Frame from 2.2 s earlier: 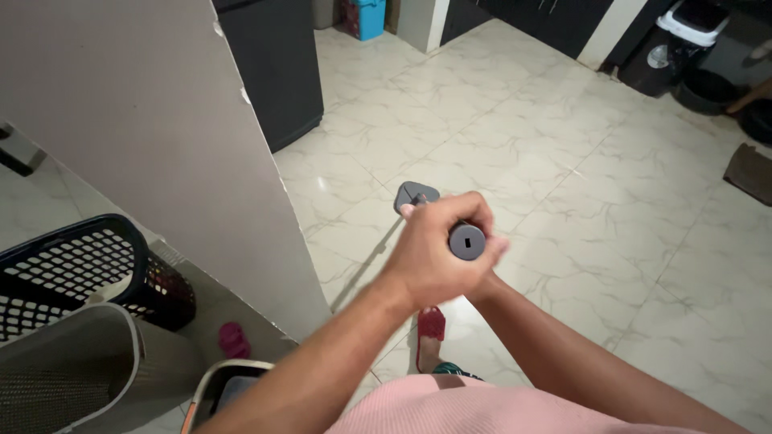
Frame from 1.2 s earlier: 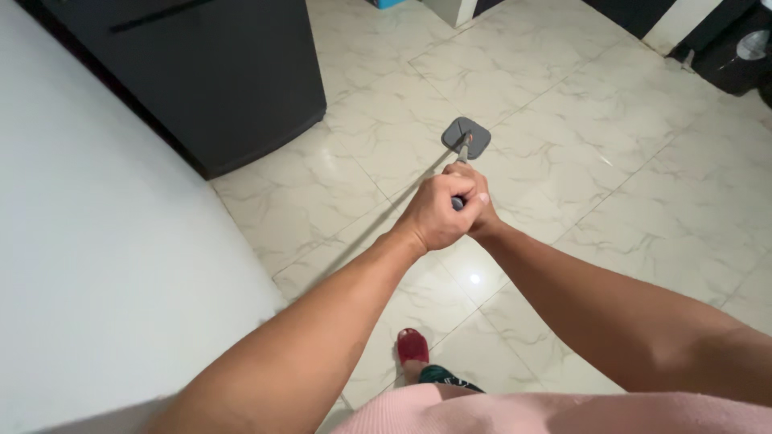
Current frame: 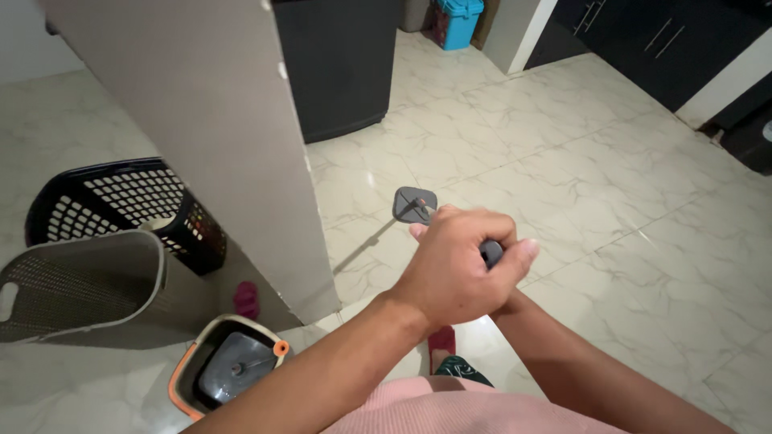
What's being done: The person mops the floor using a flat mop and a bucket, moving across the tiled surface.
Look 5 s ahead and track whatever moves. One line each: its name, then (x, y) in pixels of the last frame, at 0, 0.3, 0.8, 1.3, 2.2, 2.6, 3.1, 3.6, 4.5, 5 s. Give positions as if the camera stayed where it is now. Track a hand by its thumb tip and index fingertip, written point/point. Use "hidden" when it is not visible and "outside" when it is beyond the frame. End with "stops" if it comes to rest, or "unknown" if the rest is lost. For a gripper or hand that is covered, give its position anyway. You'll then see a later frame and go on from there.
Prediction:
gray flat mop with long handle: (417, 207) (470, 140) (512, 73) (482, 107) (476, 132) (481, 70) (467, 86) (469, 204) (456, 85) (444, 103)
left hand: (533, 248)/(499, 265) (587, 190)/(563, 203) (570, 134)/(554, 143) (551, 169)/(537, 183) (610, 148)/(592, 170) (588, 61)/(575, 81) (555, 110)/(544, 126) (586, 204)/(565, 230) (546, 89)/(529, 109) (534, 115)/(521, 132)
right hand: (412, 232)/(431, 239) (476, 187)/(492, 191) (508, 141)/(506, 138) (472, 187)/(491, 170) (485, 177)/(502, 175) (497, 104)/(507, 100) (478, 137)/(485, 131) (466, 232)/(472, 223) (457, 138)/(457, 131) (464, 157)/(458, 153)

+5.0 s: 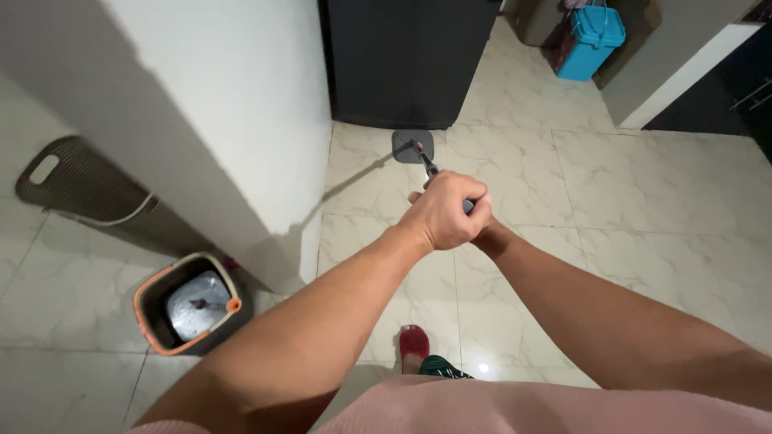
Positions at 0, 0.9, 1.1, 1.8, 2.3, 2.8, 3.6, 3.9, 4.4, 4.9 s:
gray flat mop with long handle: (416, 147) (315, 254) (350, 204) (384, 129) (305, 214) (250, 238) (331, 137) (297, 166) (174, 275) (220, 227)
left hand: (487, 202)/(470, 212) (402, 328)/(376, 344) (430, 284)/(407, 297) (449, 201)/(436, 206) (367, 306)/(347, 310) (344, 299)/(325, 314) (406, 185)/(406, 180) (369, 219)/(367, 217) (262, 313)/(270, 305) (298, 288)/(301, 283)
right hand: (424, 208)/(423, 201) (345, 287)/(341, 274) (368, 257)/(367, 244) (396, 197)/(396, 186) (329, 277)/(320, 266) (290, 266)/(293, 255) (349, 189)/(356, 195) (313, 225)/(325, 229) (213, 264)/(247, 289) (250, 258)/(270, 278)

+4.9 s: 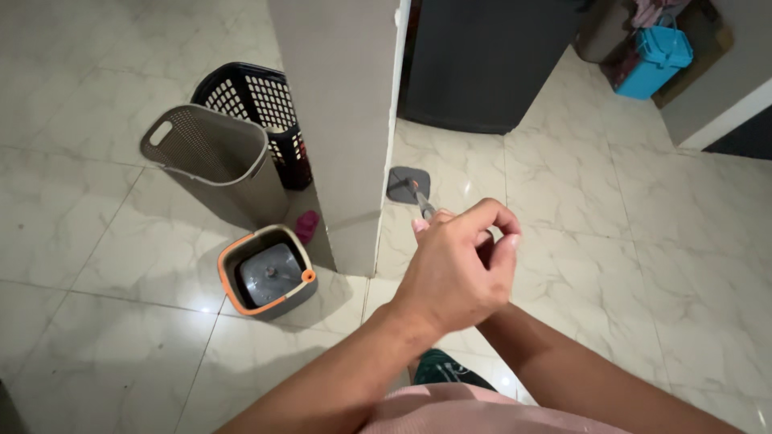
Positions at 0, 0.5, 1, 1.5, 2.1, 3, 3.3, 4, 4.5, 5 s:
gray flat mop with long handle: (411, 187) (439, 120) (407, 168) (283, 350) (357, 306) (378, 296) (355, 402) (448, 256) (502, 372) (455, 315)
left hand: (513, 239)/(512, 236) (505, 183)/(505, 181) (478, 250)/(479, 248) (424, 425)/(421, 410) (529, 385)/(473, 399) (461, 376)/(439, 379) outside (489, 404)/(473, 404) outside (549, 426)/(507, 430)
right hand: (415, 222)/(432, 242) (431, 184)/(447, 186) (413, 245)/(429, 241) (325, 299)/(355, 333) (399, 303)/(416, 319) (379, 319)/(389, 327) (401, 366)/(404, 372) (418, 350)/(448, 358) (422, 345)/(430, 346) (456, 330)/(458, 341)

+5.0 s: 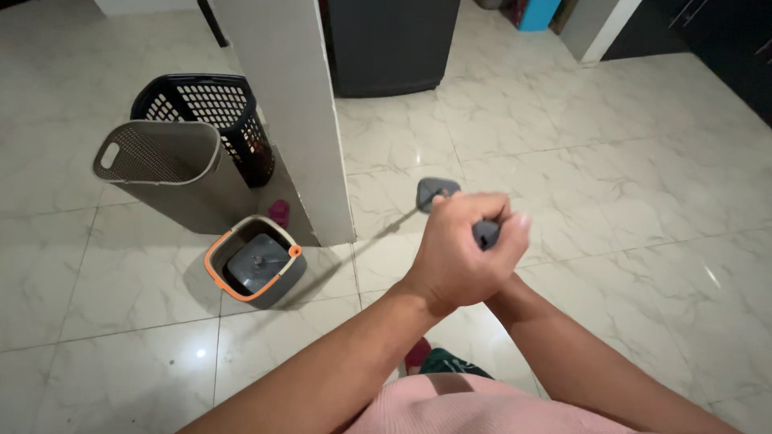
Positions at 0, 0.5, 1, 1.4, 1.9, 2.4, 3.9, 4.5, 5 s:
gray flat mop with long handle: (438, 193) (468, 125) (422, 158) (348, 221) (387, 198) (439, 175) (308, 186) (284, 196) (36, 336)
left hand: (524, 222)/(497, 244) (506, 227)/(493, 230) (460, 224)/(445, 234) (357, 225)/(315, 247) (431, 290)/(406, 293) (458, 280)/(447, 283) (382, 282)/(370, 290) (340, 284)/(332, 295) outside
right hand: (443, 218)/(447, 228) (450, 213)/(468, 212) (400, 206)/(420, 216) (320, 206)/(324, 214) (386, 245)/(392, 247) (408, 236)/(419, 237) (338, 249)/(348, 261) (293, 249)/(314, 262) (154, 329)/(174, 364)

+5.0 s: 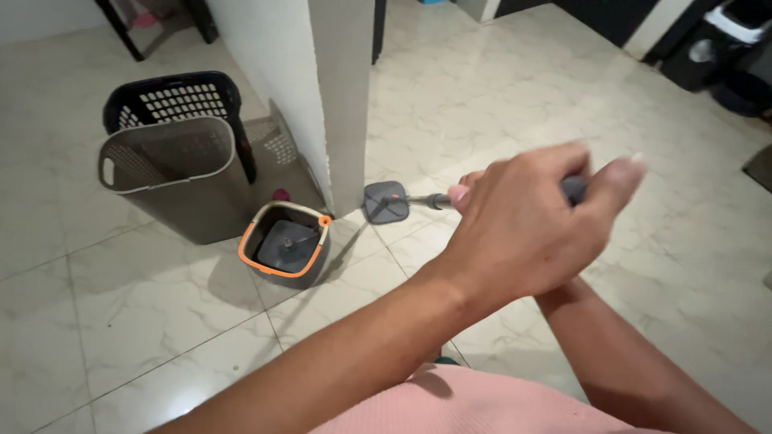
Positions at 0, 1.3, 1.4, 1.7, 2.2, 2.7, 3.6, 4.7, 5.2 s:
gray flat mop with long handle: (391, 201) (428, 100) (416, 97) (393, 111) (299, 142) (323, 117) (483, 110) (232, 159) (390, 135)
left hand: (637, 163)/(573, 224) (483, 181)/(478, 187) (473, 185)/(467, 189) (444, 186)/(439, 190) (364, 157)/(334, 181) (386, 130)/(352, 155) (509, 147)/(488, 154) (249, 109)/(221, 159) (412, 169)/(384, 177)
right hand: (452, 183)/(471, 204) (443, 168)/(449, 171) (438, 172)/(438, 168) (403, 179)/(413, 179) (332, 172)/(342, 169) (400, 146)/(382, 163) (472, 156)/(475, 166) (361, 174)/(332, 165) (405, 169)/(402, 178)

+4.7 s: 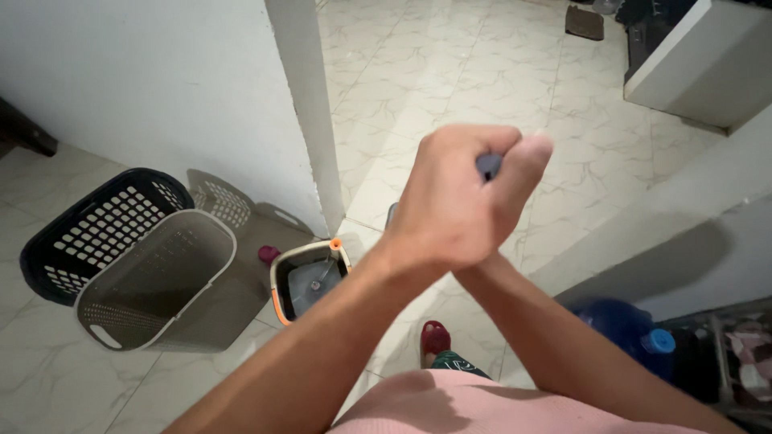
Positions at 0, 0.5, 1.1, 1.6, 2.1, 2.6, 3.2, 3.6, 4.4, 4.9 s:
gray flat mop with long handle: (392, 215) (444, 125) (478, 83) (457, 160) (401, 278) (444, 264) (512, 111) (515, 112) (458, 278) (516, 253)
left hand: (550, 135)/(489, 197) (515, 134)/(489, 155) (516, 124)/(510, 135) (516, 184)/(483, 204) (577, 258)/(513, 291) (575, 340)/(545, 353) (555, 154)/(549, 161) (553, 167)/(540, 177) (660, 279)/(598, 310) (722, 318)/(662, 338)
right hand: (469, 164)/(437, 173) (458, 146)/(452, 156) (455, 131)/(482, 137) (435, 182)/(467, 197) (436, 233)/(455, 234) (463, 276)/(465, 283) (500, 165)/(507, 164) (486, 173)/(516, 174) (482, 237)/(504, 260) (521, 279)/(533, 298)

